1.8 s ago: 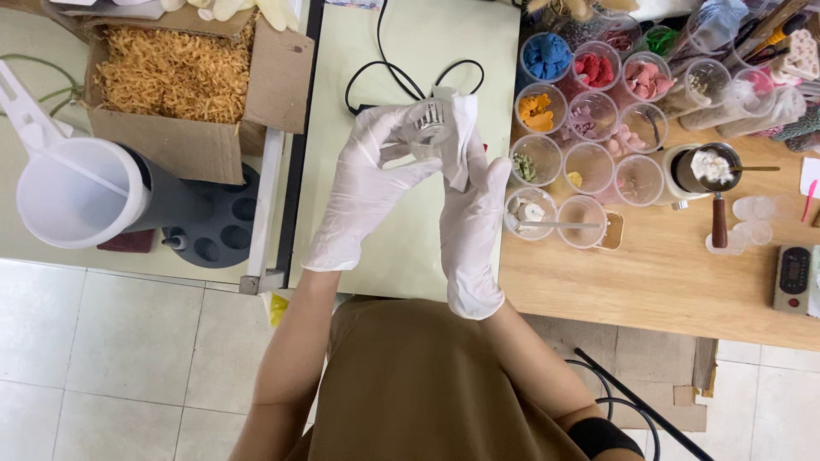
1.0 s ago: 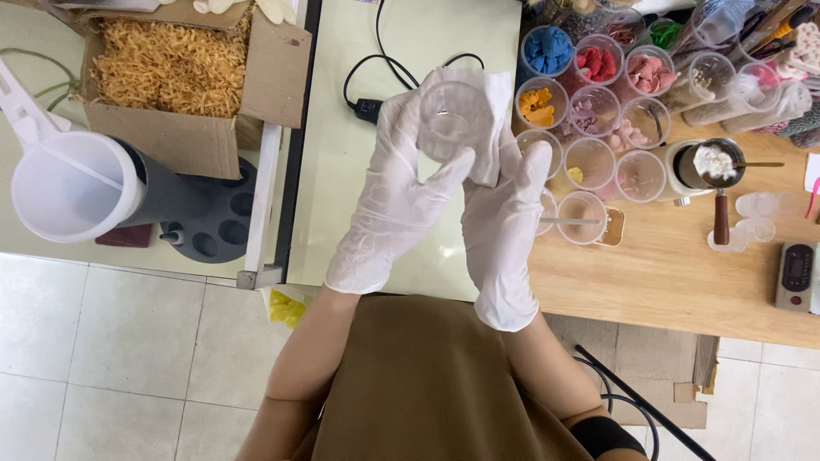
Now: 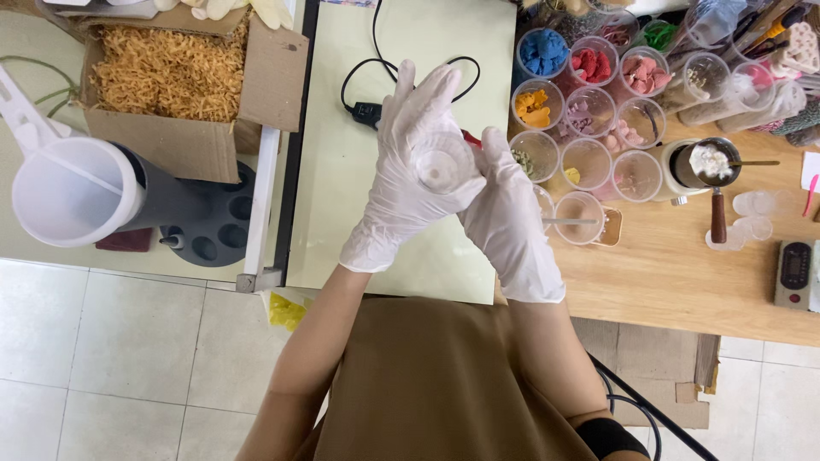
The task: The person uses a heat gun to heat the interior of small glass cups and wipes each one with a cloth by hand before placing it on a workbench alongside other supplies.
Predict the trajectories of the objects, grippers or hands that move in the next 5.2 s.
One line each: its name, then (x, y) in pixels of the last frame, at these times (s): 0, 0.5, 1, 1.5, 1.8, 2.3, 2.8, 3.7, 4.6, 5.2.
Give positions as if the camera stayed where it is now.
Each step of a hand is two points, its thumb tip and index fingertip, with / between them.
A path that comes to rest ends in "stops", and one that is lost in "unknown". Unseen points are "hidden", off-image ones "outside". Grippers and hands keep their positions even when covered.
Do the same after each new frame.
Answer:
small clear glass cup: (442, 163) (362, 125) (408, 149) (380, 139) (399, 172) (498, 231) (617, 259) (754, 181) (761, 163) (761, 163)
small clear glass cup: (762, 202) (762, 202) (762, 202) (762, 202) (762, 202) (762, 202) (762, 202) (762, 202) (743, 212) outside
stained white wiping cloth: (469, 145) (469, 171) (429, 191) (459, 191) (413, 220) stops
left hand: (488, 167)/(451, 76) (404, 135)/(394, 89) (455, 163)/(415, 97) (404, 149)/(399, 133) (319, 128)/(408, 125) (419, 174)/(490, 167) (474, 191)/(525, 192) (564, 239)/(560, 215) (600, 240)/(573, 219) (532, 238)/(536, 212)
right hand: (509, 124)/(442, 129) (526, 157)/(485, 151) (448, 174)/(428, 162) (487, 189)/(472, 184) (451, 214)/(474, 180) (468, 253)/(526, 200) (578, 278)/(644, 232) (712, 176)/(757, 165) (686, 231)/(695, 200) (745, 218)/(773, 203)

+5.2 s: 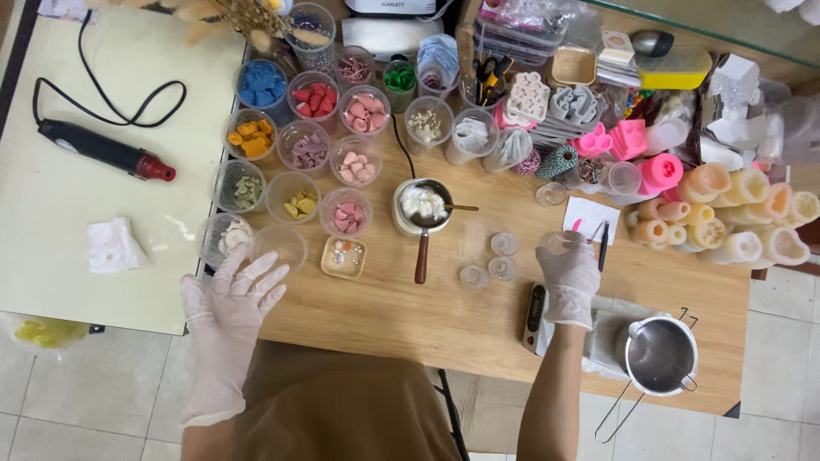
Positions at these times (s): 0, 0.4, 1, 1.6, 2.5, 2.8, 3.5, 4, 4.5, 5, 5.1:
small clear glass cup: (555, 246) (360, 295) outside outside (5, 213) (17, 212) (23, 214) (28, 212) (55, 207) (63, 207) (63, 207)
black heat gun with red nozzle: (105, 150) (105, 150) (105, 150) (153, 139) (236, 162) (229, 162) (228, 166) (230, 163) (207, 154) (92, 141) (93, 141)
left hand: (180, 280)/(247, 246) (67, 285)/(140, 252) (89, 328)/(55, 280) (97, 223)/(70, 186) (93, 230)/(57, 187) (95, 226)/(60, 187) (86, 227)/(45, 182) (85, 224)/(26, 188) (91, 220)/(41, 191) (90, 235)/(32, 208) (94, 236)/(40, 210)
right hand: (541, 248)/(568, 234) (413, 285)/(445, 246) outside/(11, 283) (127, 152)/(151, 131) (260, 123)/(243, 132) (248, 118)/(240, 137) (229, 123)/(238, 130) (232, 120)/(241, 128) (208, 115)/(217, 122) (47, 94)/(63, 84) (48, 97)/(64, 86)

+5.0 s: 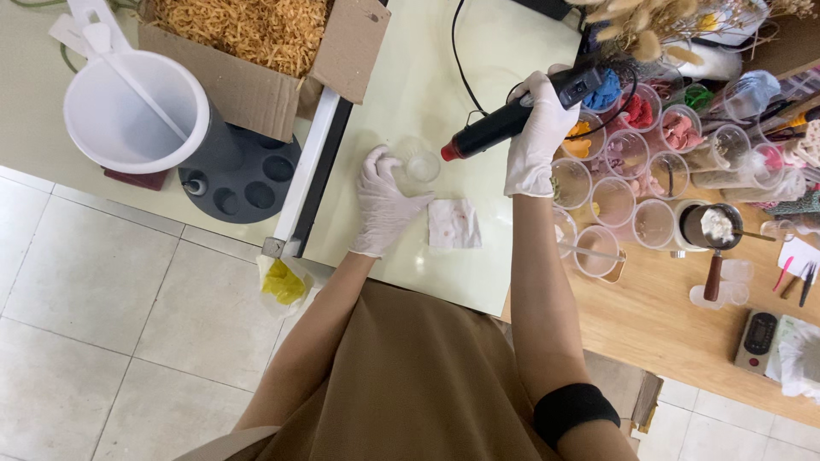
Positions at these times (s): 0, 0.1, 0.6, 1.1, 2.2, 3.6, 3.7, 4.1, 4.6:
left hand: (431, 195)/(398, 162) (431, 197)/(398, 164) (445, 187)/(407, 152) (436, 189)/(399, 146) (429, 187)/(406, 143) (435, 188)/(406, 137) (444, 190)/(399, 137) (442, 192)/(408, 138) (443, 191)/(399, 136)

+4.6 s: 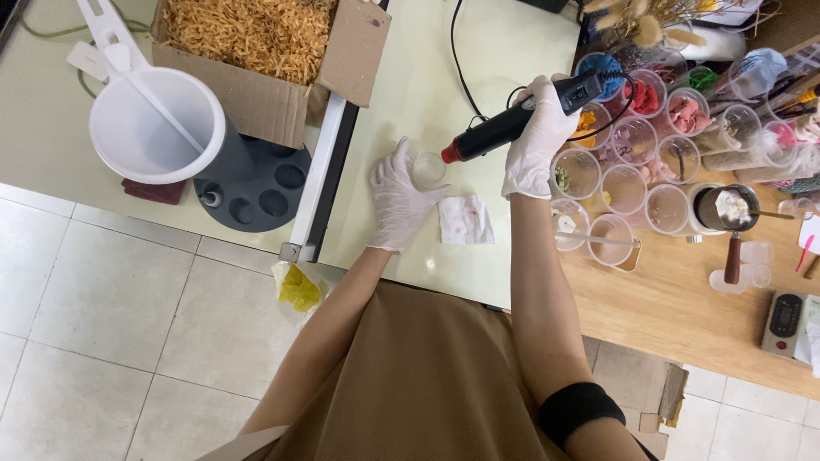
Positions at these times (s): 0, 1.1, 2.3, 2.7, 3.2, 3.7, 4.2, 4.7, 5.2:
black heat gun with red nozzle: (518, 120) (466, 122) (463, 124) (468, 116) (466, 116) (486, 125) (483, 132) (488, 131) (483, 125)
right hand: (539, 80)/(555, 79) (448, 107)/(469, 88) (447, 103)/(469, 87) (447, 99)/(468, 83) (448, 96)/(472, 80) (481, 99)/(508, 89) (476, 106)/(500, 97) (480, 105)/(504, 98) (466, 105)/(491, 91)

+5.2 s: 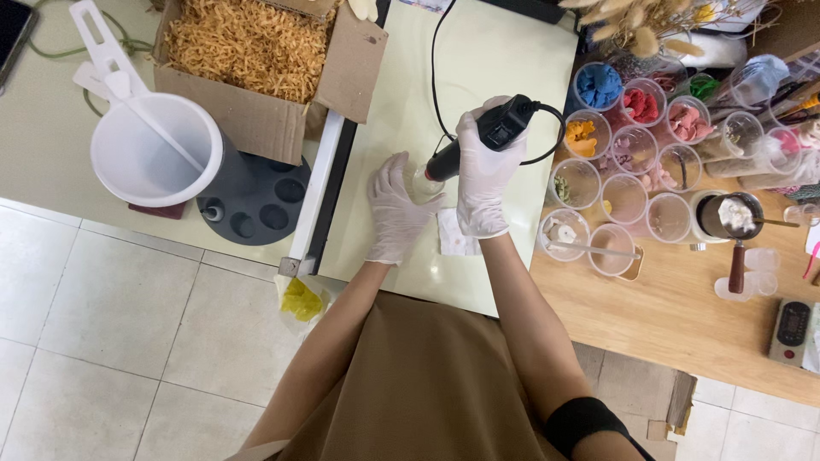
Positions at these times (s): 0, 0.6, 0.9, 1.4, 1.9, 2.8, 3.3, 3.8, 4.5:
black heat gun with red nozzle: (478, 140) (472, 139) (472, 137) (452, 136) (460, 129) (476, 129) (487, 130) (495, 130) (513, 127)
right hand: (460, 120)/(485, 107) (463, 118)/(488, 104) (456, 118)/(478, 103) (433, 126)/(448, 103) (442, 114)/(462, 95) (462, 107)/(486, 92) (478, 103)/(505, 93) (486, 104)/(506, 92) (579, 79)/(548, 96)

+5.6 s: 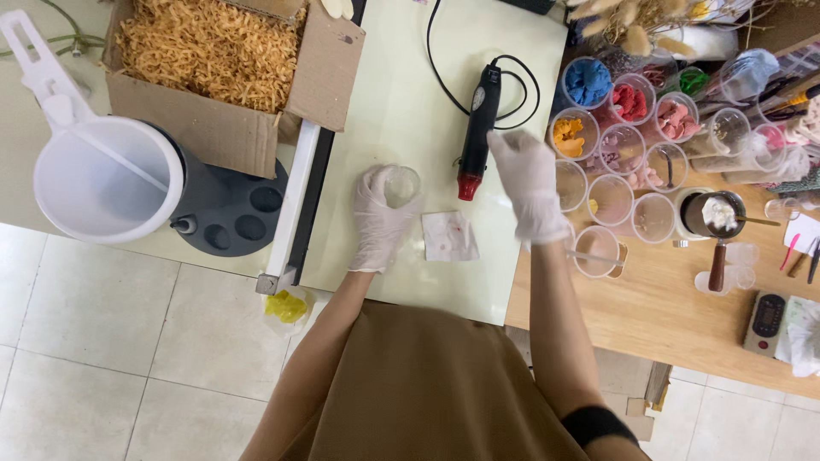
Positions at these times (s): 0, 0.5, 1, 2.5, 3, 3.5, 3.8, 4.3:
small clear glass cup: (400, 187) (411, 198) (414, 209) (436, 201) (539, 270) (684, 301) (782, 311) (691, 206)
stained white wiping cloth: (450, 236) (474, 186) (406, 238) (451, 242) stops
left hand: (420, 195)/(397, 166) (426, 200)/(402, 176) (439, 244)/(404, 187) (362, 165)/(452, 169) (496, 224)/(530, 217) (486, 206)/(492, 202) (483, 236)/(491, 225) (477, 288)/(466, 265)
right hand: (492, 136)/(502, 142) (479, 204)/(491, 188) (445, 261)/(412, 243) (480, 239)/(516, 205) (509, 281)/(548, 249) (665, 309)/(702, 291) (762, 302)/(798, 298) (676, 211)/(698, 194)

